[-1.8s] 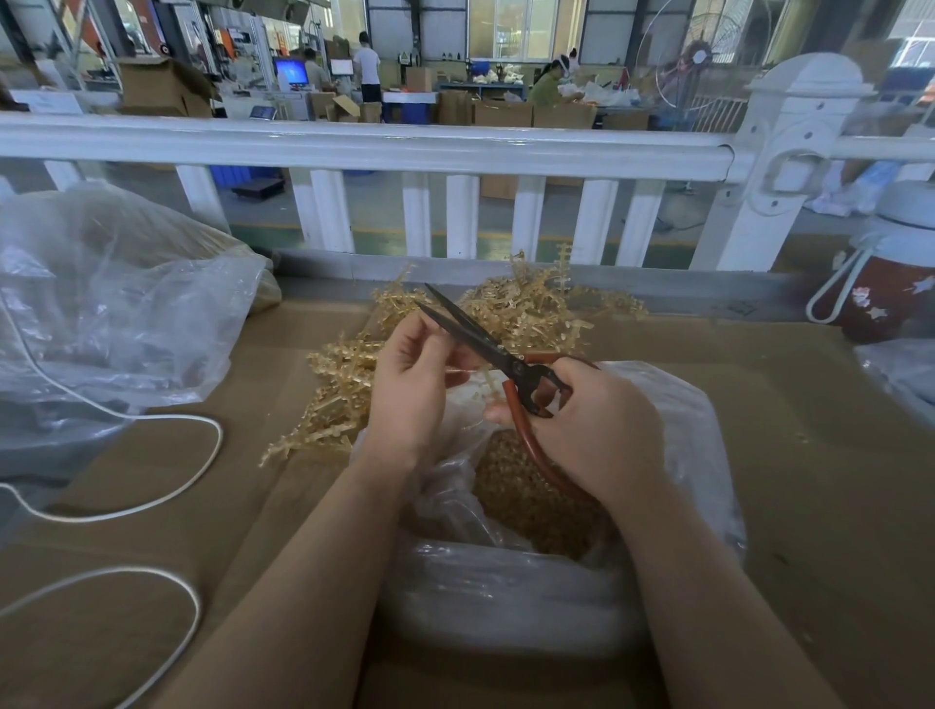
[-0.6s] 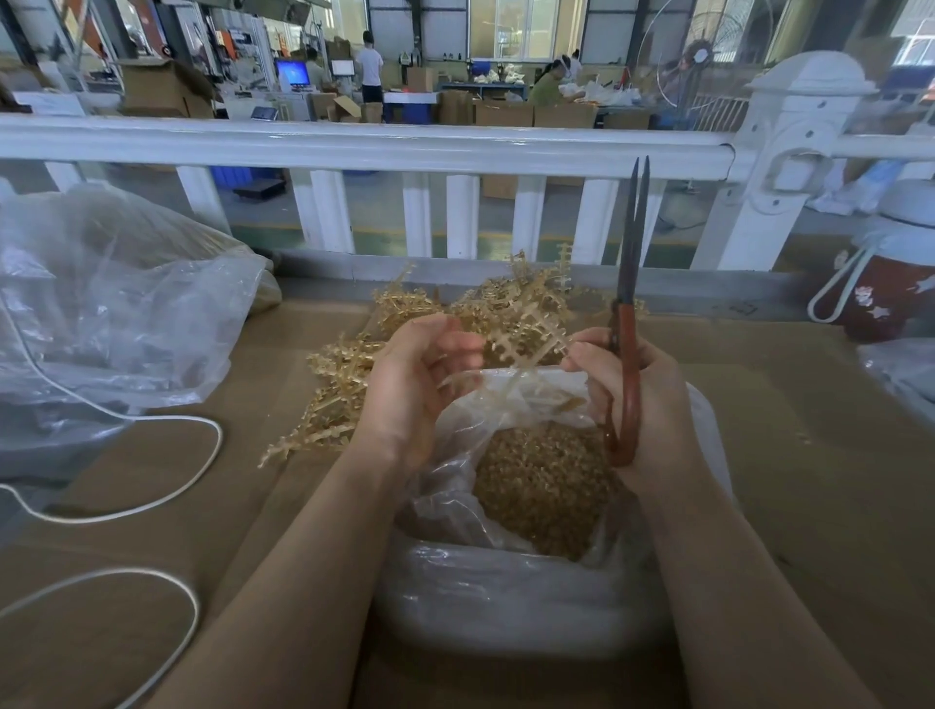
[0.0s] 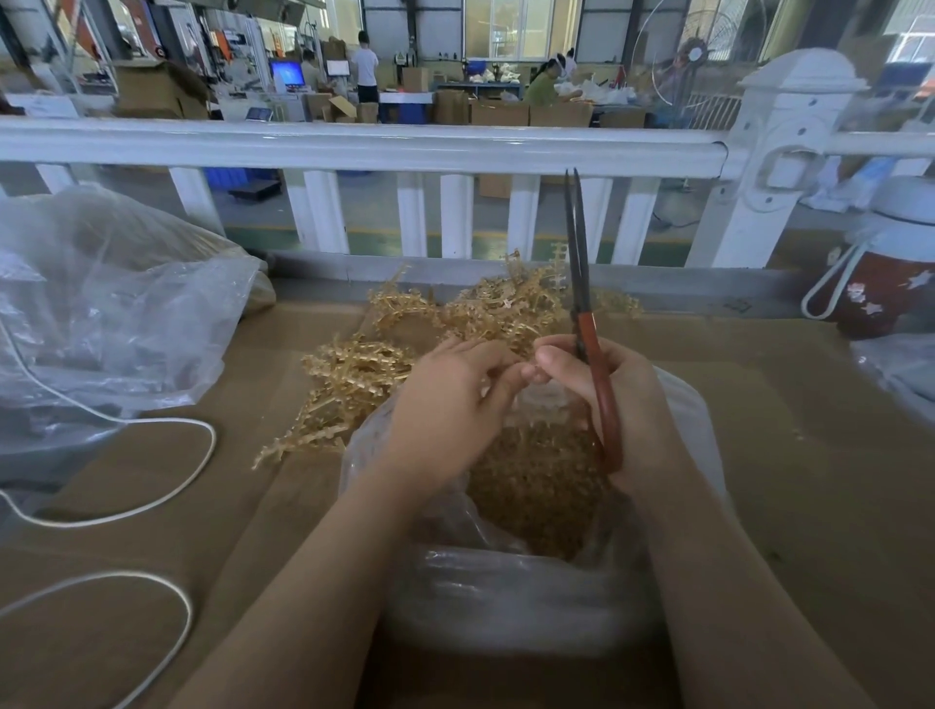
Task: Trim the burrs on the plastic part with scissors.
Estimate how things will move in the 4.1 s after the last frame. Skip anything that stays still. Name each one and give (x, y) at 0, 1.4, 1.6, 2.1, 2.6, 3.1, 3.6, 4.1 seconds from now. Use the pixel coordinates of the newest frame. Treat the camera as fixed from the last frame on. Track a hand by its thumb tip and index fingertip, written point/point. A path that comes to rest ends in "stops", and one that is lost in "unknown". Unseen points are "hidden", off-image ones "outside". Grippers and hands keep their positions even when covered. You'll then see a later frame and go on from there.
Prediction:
red-handled scissors: (583, 314) (556, 322) (549, 321) (524, 358) stops
gold plastic sprig: (526, 365) (505, 348) (497, 350) (447, 319) (432, 315) (430, 313) (437, 311) (442, 310)
left hand: (529, 361)/(525, 383) (518, 367)/(514, 371) (507, 361)/(509, 368) (468, 338)/(471, 337) (459, 341)/(461, 337) (456, 337)/(458, 336) (460, 344)/(471, 342) (461, 340)/(470, 340)
right hand: (538, 354)/(535, 350) (517, 367)/(531, 355) (503, 366)/(527, 355) (482, 395)/(525, 374) (490, 397)/(535, 386) (488, 398)/(533, 389) (488, 396)/(532, 382) (486, 396)/(539, 395)

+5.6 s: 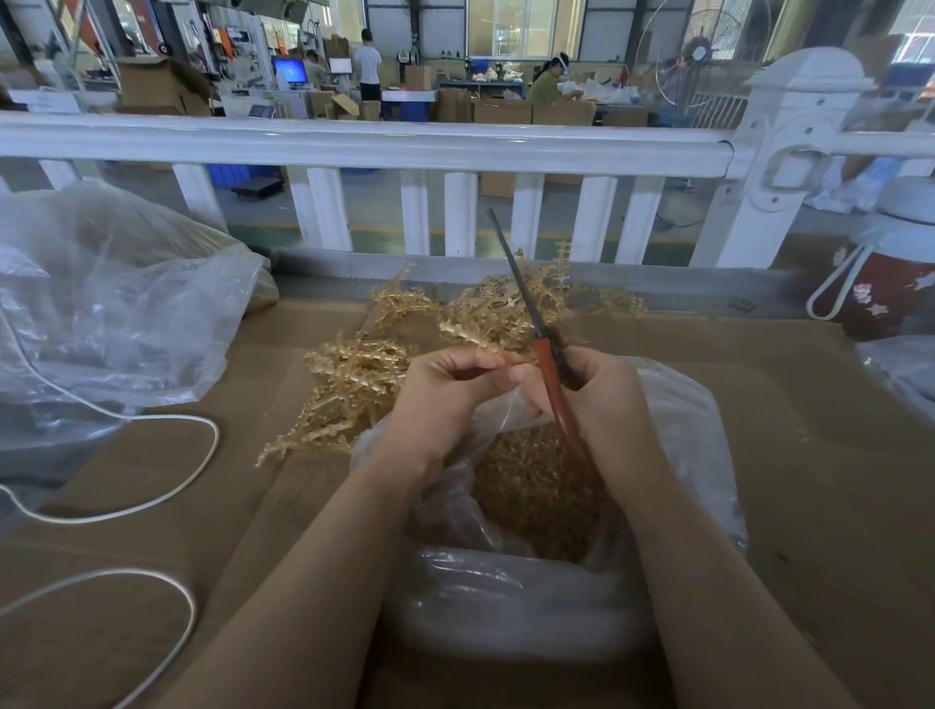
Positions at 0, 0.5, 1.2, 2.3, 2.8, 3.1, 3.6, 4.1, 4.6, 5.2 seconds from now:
red-handled scissors: (544, 335) (544, 335) (528, 359) stops
gold plastic sprig: (504, 348) (495, 338) (472, 309) (464, 307) (462, 309) (468, 306) (472, 307) (483, 333) (485, 333) (493, 333)
left hand: (524, 373)/(524, 374) (502, 344)/(502, 365) (463, 333)/(480, 348) (462, 328)/(472, 338) (460, 330)/(464, 329) (460, 329)/(462, 323) (459, 329)/(462, 325) (467, 348)/(477, 349) (468, 349)/(477, 346) (478, 350)/(481, 346)
right hand: (513, 370)/(521, 384) (524, 367)/(529, 377) (491, 392)/(543, 374) (493, 386)/(550, 392) (494, 384)/(547, 396) (495, 384)/(548, 391) (491, 387)/(538, 389) (492, 386)/(546, 384) (491, 388)/(539, 388) (494, 386)/(539, 388)

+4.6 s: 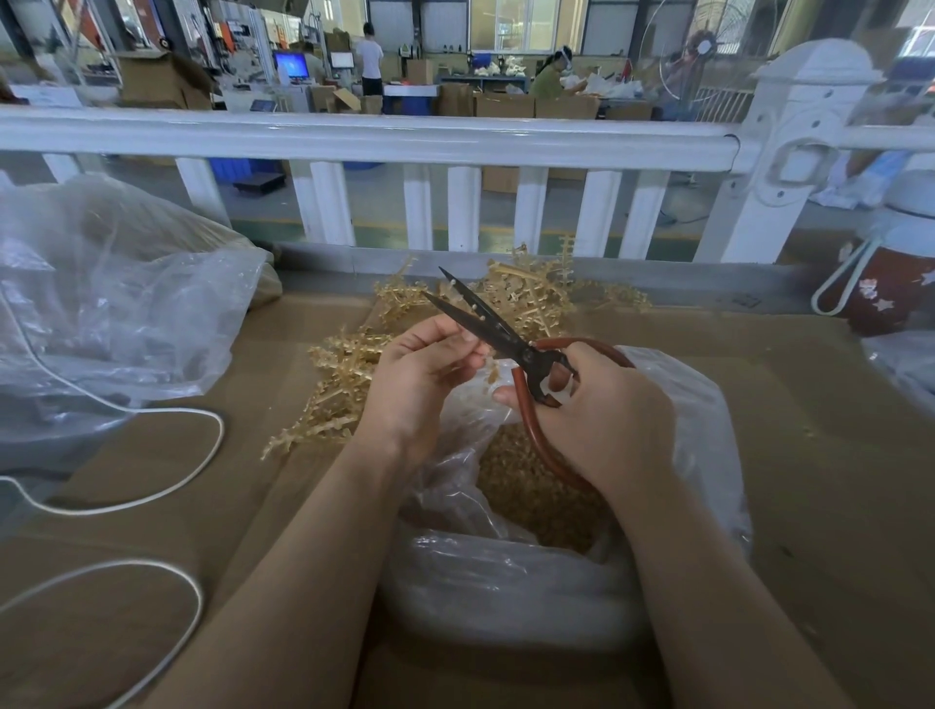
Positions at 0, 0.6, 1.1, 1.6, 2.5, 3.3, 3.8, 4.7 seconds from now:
red-handled scissors: (527, 355) (528, 354) (529, 355) (530, 353) (528, 359) (527, 355) (526, 356) (568, 316)
left hand: (472, 343)/(481, 341) (482, 344)/(485, 340) (470, 321)/(485, 327) (467, 326)/(485, 330) (456, 324)/(465, 323) (463, 333)/(472, 344) (463, 333)/(473, 342) (441, 315)/(447, 304)
right hand: (496, 382)/(543, 382) (498, 380)/(543, 383) (496, 384)/(548, 386) (500, 381)/(547, 387) (500, 384)/(543, 385) (508, 376)/(551, 382) (504, 380)/(553, 394) (521, 360)/(531, 363)

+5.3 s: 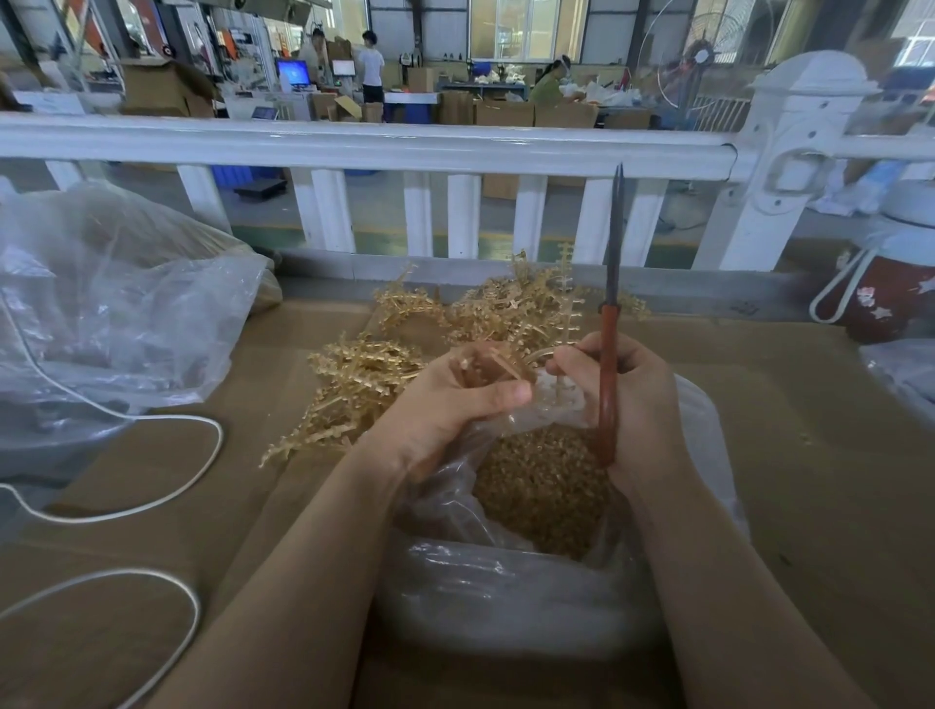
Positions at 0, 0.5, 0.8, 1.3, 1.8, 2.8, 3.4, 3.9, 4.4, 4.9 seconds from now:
red-handled scissors: (611, 310) (607, 307) (590, 310) (597, 308) (522, 348) (527, 371) stops
gold plastic sprig: (529, 360) (527, 362) (516, 357) (479, 334) (446, 334) (434, 319) (440, 317) (448, 318) (448, 315) (457, 323)
left hand: (532, 397)/(523, 376) (540, 388)/(537, 397) (529, 382)/(527, 394) (510, 364)/(506, 361) (491, 361)/(485, 359) (473, 351)/(470, 336) (469, 348)/(459, 346) (474, 353)/(483, 355) (465, 350)/(477, 357) (474, 359)/(486, 361)
right hand: (549, 351)/(561, 353) (548, 355)/(566, 354) (535, 353)/(551, 355) (547, 340)/(555, 361) (487, 394)/(512, 372) (492, 406)/(538, 387) (495, 402)/(536, 395) (498, 401)/(547, 396) (499, 399)/(541, 393) (498, 400)/(538, 390)

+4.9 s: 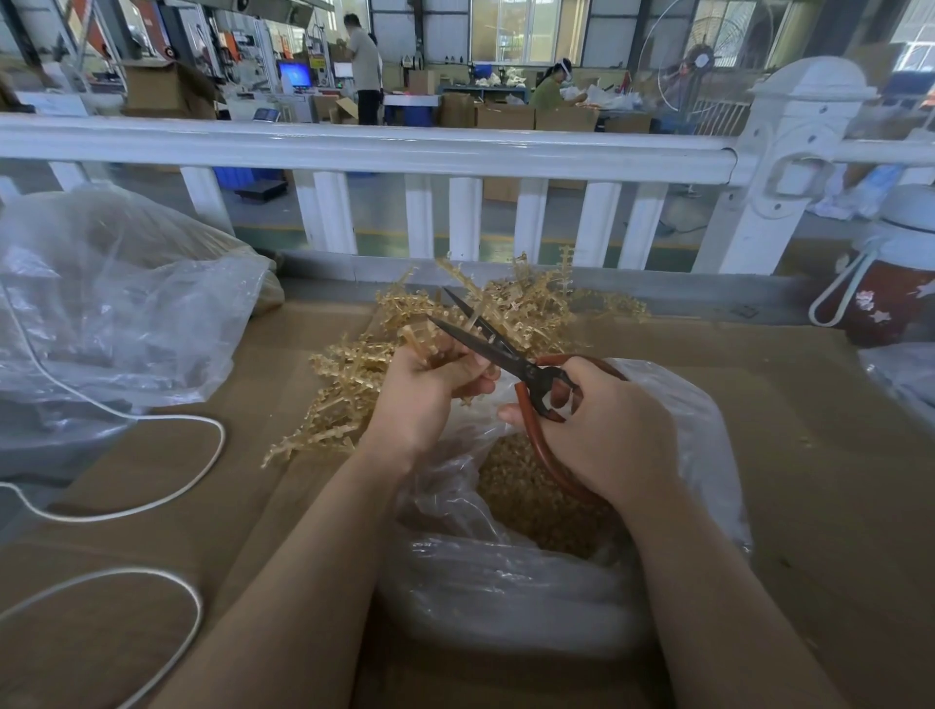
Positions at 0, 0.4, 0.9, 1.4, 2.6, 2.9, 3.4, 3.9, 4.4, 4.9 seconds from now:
gold plastic sprig: (459, 325) (458, 324) (429, 330) (464, 328) (469, 332) (474, 332) (488, 336) (491, 340) stops
left hand: (475, 361)/(487, 362) (471, 346)/(488, 362) (425, 335)/(435, 335) (468, 354)/(481, 355) (473, 350)/(480, 364) (467, 346)/(471, 347) (472, 350)/(482, 355) (476, 354)/(485, 358) (478, 356)/(482, 364) (478, 346)/(482, 350)
right hand: (499, 402)/(538, 392) (497, 403)/(541, 402) (494, 411)/(532, 402) (498, 402)/(544, 389) (502, 397)/(552, 408) (500, 400)/(551, 408) (499, 398)/(552, 395) (496, 400)/(551, 396) (496, 400)/(567, 413) (499, 398)/(567, 414)

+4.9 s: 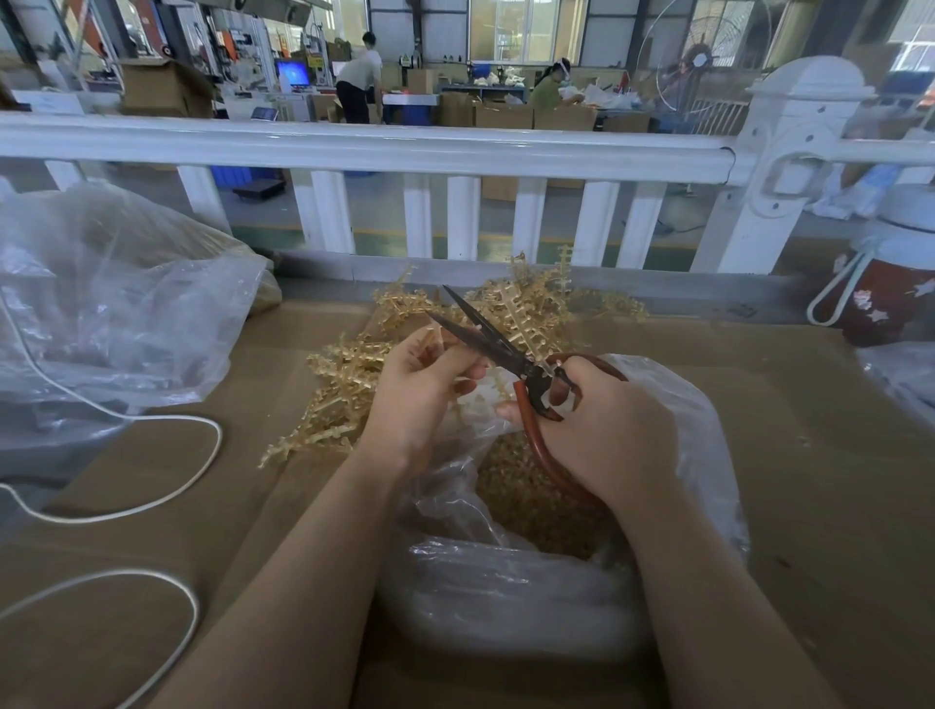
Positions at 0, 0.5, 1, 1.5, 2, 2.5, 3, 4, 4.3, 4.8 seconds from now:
red-handled scissors: (529, 371) (529, 372) (528, 371) (526, 373) (526, 375) (524, 371) (575, 328) (563, 331) (566, 327) (538, 358)
gold plastic sprig: (494, 339) (497, 337) (495, 337) (497, 344) (498, 344) (481, 345) (476, 345) (509, 362) (498, 348) (445, 322)
left hand: (476, 346)/(480, 350) (481, 359)/(488, 360) (479, 344)/(493, 338) (480, 354)/(493, 352) (480, 350)/(492, 353) (463, 342)/(472, 361) (460, 343)/(464, 356) (536, 401)/(530, 388) (521, 370)/(517, 368) (483, 344)/(483, 332)
right hand: (497, 398)/(565, 414) (502, 400)/(556, 408) (498, 401)/(558, 414) (492, 403)/(559, 414) (493, 405)/(557, 416) (492, 406)/(533, 406) (537, 351)/(557, 379) (525, 378)/(531, 375) (523, 364)/(534, 371) (506, 396)/(542, 382)

